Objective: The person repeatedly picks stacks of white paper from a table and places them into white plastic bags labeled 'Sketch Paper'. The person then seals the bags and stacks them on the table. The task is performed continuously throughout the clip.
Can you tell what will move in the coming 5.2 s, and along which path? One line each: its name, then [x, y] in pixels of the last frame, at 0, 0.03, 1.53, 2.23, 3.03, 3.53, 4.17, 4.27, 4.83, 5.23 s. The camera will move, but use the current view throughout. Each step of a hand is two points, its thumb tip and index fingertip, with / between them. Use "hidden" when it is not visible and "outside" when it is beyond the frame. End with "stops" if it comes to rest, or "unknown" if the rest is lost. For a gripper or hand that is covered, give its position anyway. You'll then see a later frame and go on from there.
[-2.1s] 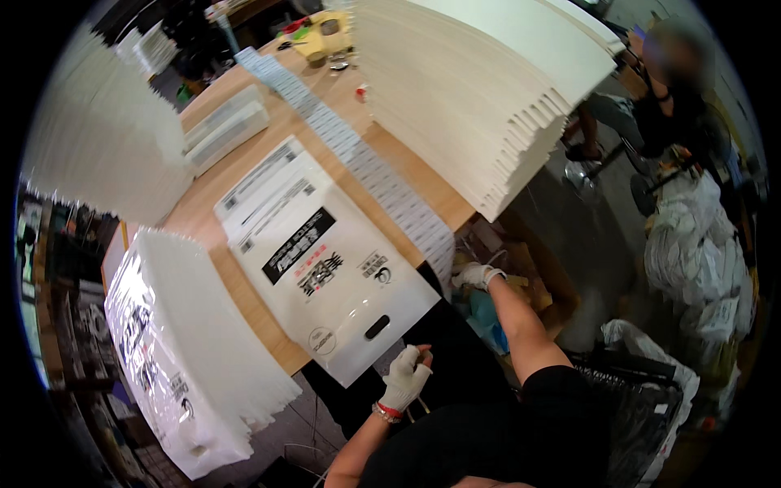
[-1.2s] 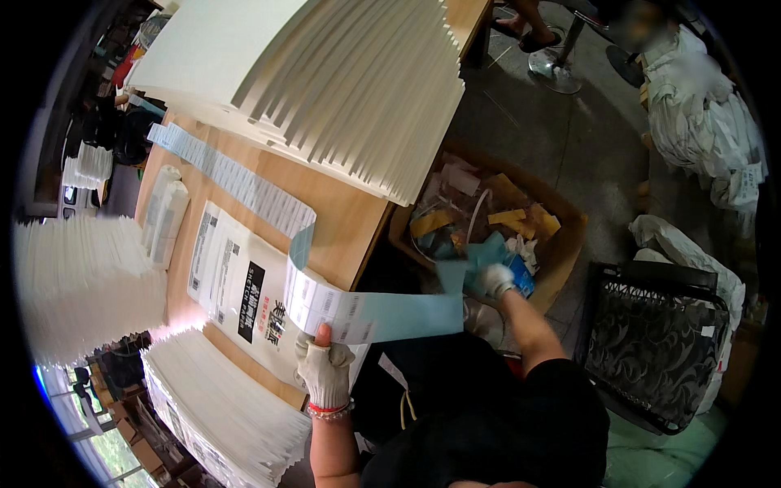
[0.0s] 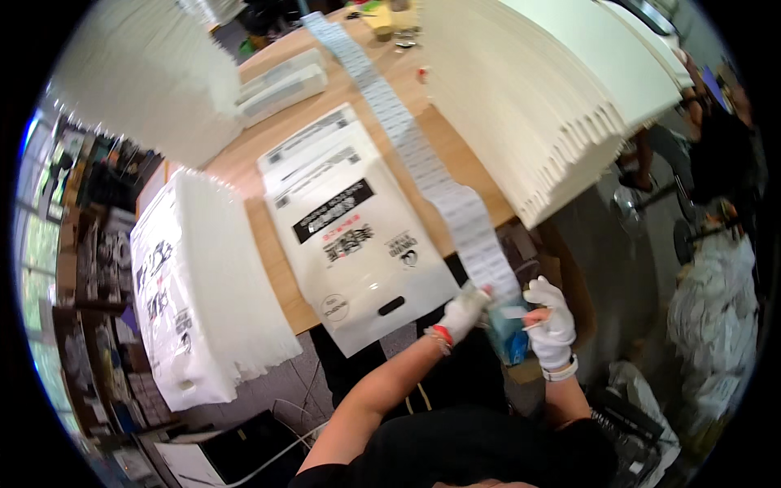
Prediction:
long strip of barcode labels: [412, 149] [412, 144] [380, 98] stops
white Sketch Paper plastic bag: [351, 244] [351, 244] [355, 234] [334, 243] [165, 281] stops
white Sketch Paper plastic bag: [307, 140] [307, 140] [307, 140] [307, 140] [307, 140] [307, 140] [307, 140] [307, 140] [347, 185] [348, 181]
bundle of white paper sheets: hidden hidden hidden hidden hidden [562, 24] [559, 152] [555, 176] [518, 202] [423, 275]
small white barcode sticker: [514, 312] [515, 304] [303, 193] hidden hidden hidden hidden hidden hidden hidden
left hand: [485, 289]/[478, 291] [490, 293]/[479, 293] [361, 356]/[356, 351] [322, 326]/[325, 325] [176, 383]/[178, 371] [331, 349]/[330, 345] [512, 267]/[506, 217] [466, 332]/[485, 249] [371, 249]/[360, 243] [345, 186]/[348, 191]
right hand: [521, 313]/[522, 313] [521, 306]/[522, 304] [304, 187]/[308, 188] [387, 213]/[397, 201] [211, 308]/[209, 302] [631, 121]/[633, 95] [669, 245]/[665, 234] [671, 226]/[653, 235] [502, 291]/[511, 272] [440, 316]/[453, 297]

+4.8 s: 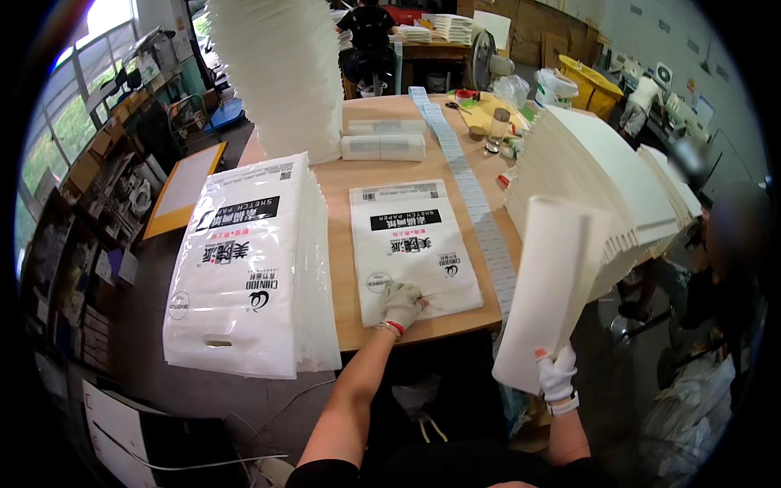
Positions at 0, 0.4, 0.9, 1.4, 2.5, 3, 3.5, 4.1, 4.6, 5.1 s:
long strip of barcode labels: [472, 195] [472, 195] [472, 195] [472, 195] [472, 195] [472, 195] [472, 215] [489, 238] [475, 229] [469, 201]
white Sketch Paper plastic bag: [412, 246] [411, 242] [427, 209] [473, 240] [421, 273] [415, 292] stops
bundle of white paper sheets: [552, 293] [459, 337] [455, 264] [482, 271] [425, 281] [415, 292] stops
small white barcode sticker: hidden hidden hidden hidden hidden hidden hidden hidden [529, 357] [368, 240]
left hand: [429, 302]/[419, 295] [432, 243]/[429, 250] [445, 280]/[442, 258] [441, 337]/[438, 331] [423, 363]/[426, 361] [379, 389]/[376, 380] [443, 402]/[445, 395] [509, 362]/[505, 367] [514, 366]/[508, 371] [383, 395]/[376, 388]
right hand: [536, 349]/[545, 336] [480, 365]/[489, 355] [453, 285]/[457, 276] [481, 307]/[486, 293] [427, 340]/[422, 331] [497, 365]/[498, 358] [511, 335]/[513, 328] [535, 369]/[533, 359] [539, 352]/[537, 349] [378, 238]/[377, 241]

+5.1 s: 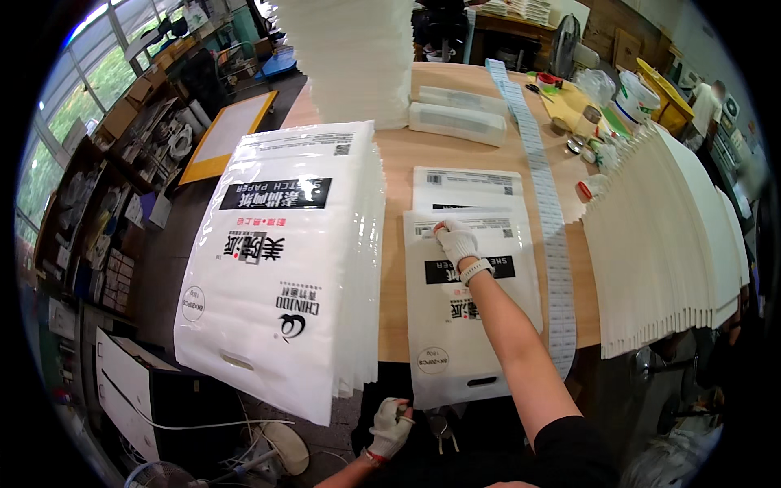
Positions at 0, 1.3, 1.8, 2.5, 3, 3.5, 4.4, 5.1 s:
white Sketch Paper plastic bag: [471, 303] [466, 303] [453, 291] [261, 233] stops
white Sketch Paper plastic bag: [469, 190] [469, 190] [469, 190] [469, 190] [469, 190] [469, 190] [474, 244] [501, 217]
bundle of white paper sheets: [471, 303] [465, 303] [453, 299] [267, 260] hidden hidden hidden hidden
bundle of white paper sheets: hidden hidden hidden [727, 237] [715, 220] [700, 335] [565, 347] [508, 274]
left hand: [413, 410]/[407, 402] [420, 396]/[422, 395] [401, 432]/[412, 407] [242, 365]/[245, 359] [450, 381]/[449, 376] [661, 361]/[656, 348] [486, 294]/[479, 294] [557, 294]/[549, 284]
right hand: [438, 231]/[436, 233] [449, 234]/[460, 220] [492, 352]/[494, 333] [465, 326]/[456, 321] [715, 290]/[721, 276] [688, 400]/[697, 386] [557, 404]/[568, 390] [498, 292]/[508, 286]

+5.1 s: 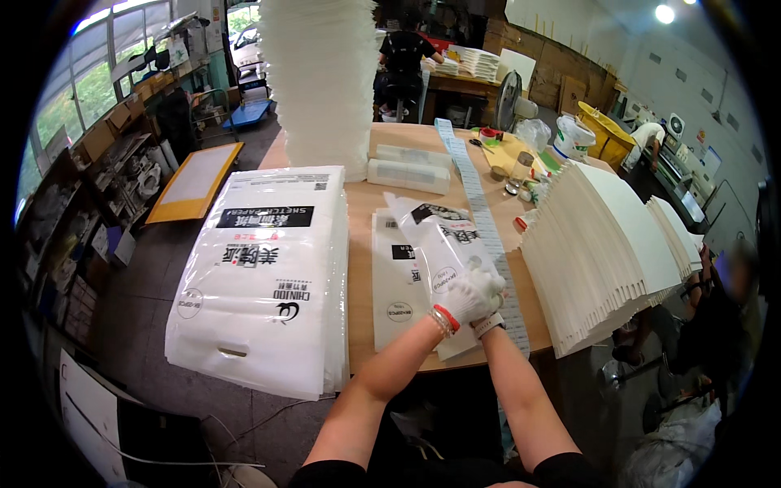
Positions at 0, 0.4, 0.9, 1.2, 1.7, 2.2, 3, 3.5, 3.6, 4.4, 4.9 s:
long strip of barcode labels: [483, 220] [483, 220] [483, 220] [483, 220] [483, 220] [507, 281] [504, 278] [490, 238] stops
white Sketch Paper plastic bag: [449, 250] [494, 255] [444, 312] [437, 312] [437, 324] stops
bundle of white paper sheets: [459, 299] [498, 280] [446, 320] [437, 318] [438, 323] [438, 328] [438, 328] [435, 330] [435, 330] [438, 332] [435, 325]
small white barcode sticker: hidden hidden hidden hidden hidden hidden hidden [419, 278] [401, 273] [395, 269] hidden
left hand: [500, 297]/[492, 291] [453, 351]/[447, 331] [435, 387]/[438, 388] [414, 384]/[400, 375] [390, 414]/[391, 408] [481, 424]/[476, 413] [515, 400]/[511, 405] [417, 413]/[413, 404] [393, 416]/[386, 407] [390, 413]/[382, 408] [404, 388]/[402, 391]
right hand: [452, 313]/[460, 308] [498, 323]/[504, 316] [448, 378]/[450, 360] [435, 365]/[438, 353] [508, 406]/[508, 406] [522, 404]/[526, 392] [537, 411]/[538, 410] [427, 278]/[426, 280] [410, 272]/[409, 274] [401, 264]/[403, 266] [448, 288]/[454, 281]

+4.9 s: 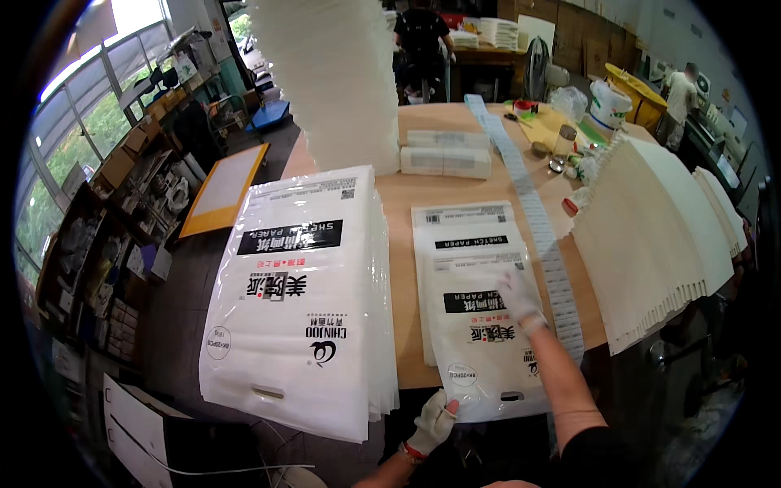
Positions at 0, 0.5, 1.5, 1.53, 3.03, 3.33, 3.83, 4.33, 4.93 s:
white Sketch Paper plastic bag: [488, 329] [371, 277] [282, 281] stops
white Sketch Paper plastic bag: [466, 228] [466, 228] [466, 228] [466, 228] [480, 270] [488, 270] [535, 246] [506, 303] [497, 313]
bundle of white paper sheets: [488, 329] [371, 276] hidden hidden hidden hidden hidden hidden hidden
bundle of white paper sheets: hidden [704, 220] [703, 212] [703, 213] [525, 384] [524, 352] [539, 279] [510, 313] [498, 320]
left hand: [456, 402]/[454, 404] [285, 434]/[267, 408] [450, 407]/[451, 403] [466, 402]/[466, 399] [502, 286]/[494, 294] [539, 285]/[536, 280] [494, 354]/[489, 333] [506, 376]/[506, 378] [476, 387]/[467, 382]
right hand: [500, 286]/[506, 277] [469, 333]/[464, 313] [709, 287]/[711, 276] [710, 283]/[711, 274] [549, 416]/[556, 405] [530, 358]/[538, 352] [538, 318]/[543, 305] [520, 339]/[530, 323] [494, 367]/[498, 345]

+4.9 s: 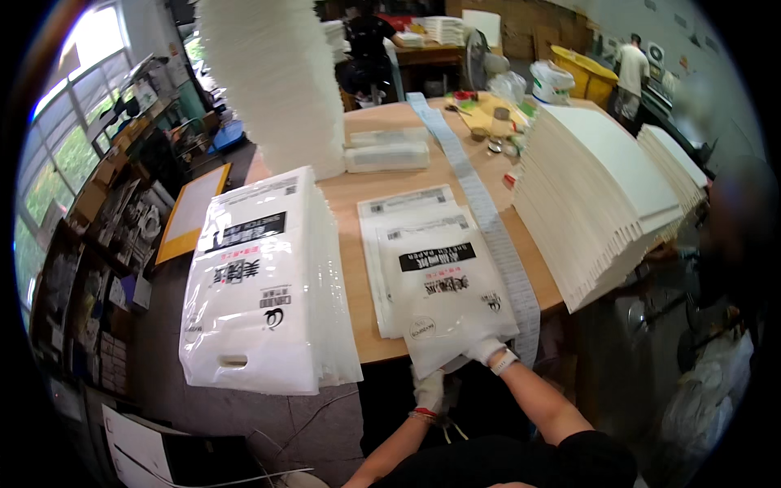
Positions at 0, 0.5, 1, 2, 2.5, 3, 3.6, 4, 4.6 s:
long strip of barcode labels: [480, 201] [480, 201] [500, 236] [480, 203] stops
white Sketch Paper plastic bag: [448, 287] [446, 301] [454, 304] [449, 304] [456, 311] [457, 310] [450, 300] [244, 249] [241, 270]
bundle of white paper sheets: [449, 293] [446, 301] [454, 304] [449, 304] [456, 311] [457, 310] [450, 300] [244, 249] [241, 270]
small white barcode sticker: hidden hidden hidden [422, 257] [398, 252] [396, 250] hidden hidden hidden
left hand: [438, 356]/[429, 355] [416, 392]/[409, 392] [504, 372]/[503, 369] [444, 377]/[441, 373] [402, 402]/[400, 401] [423, 391]/[418, 390] [435, 355]/[438, 345] [157, 360]/[167, 341] [305, 411]/[310, 410]
right hand: [452, 337]/[452, 315] [541, 354]/[543, 359] [552, 357]/[552, 337] [430, 254]/[428, 254] [404, 249]/[405, 251] [401, 252]/[404, 251] [492, 333]/[491, 322] [312, 272]/[304, 263] [575, 253]/[573, 243]

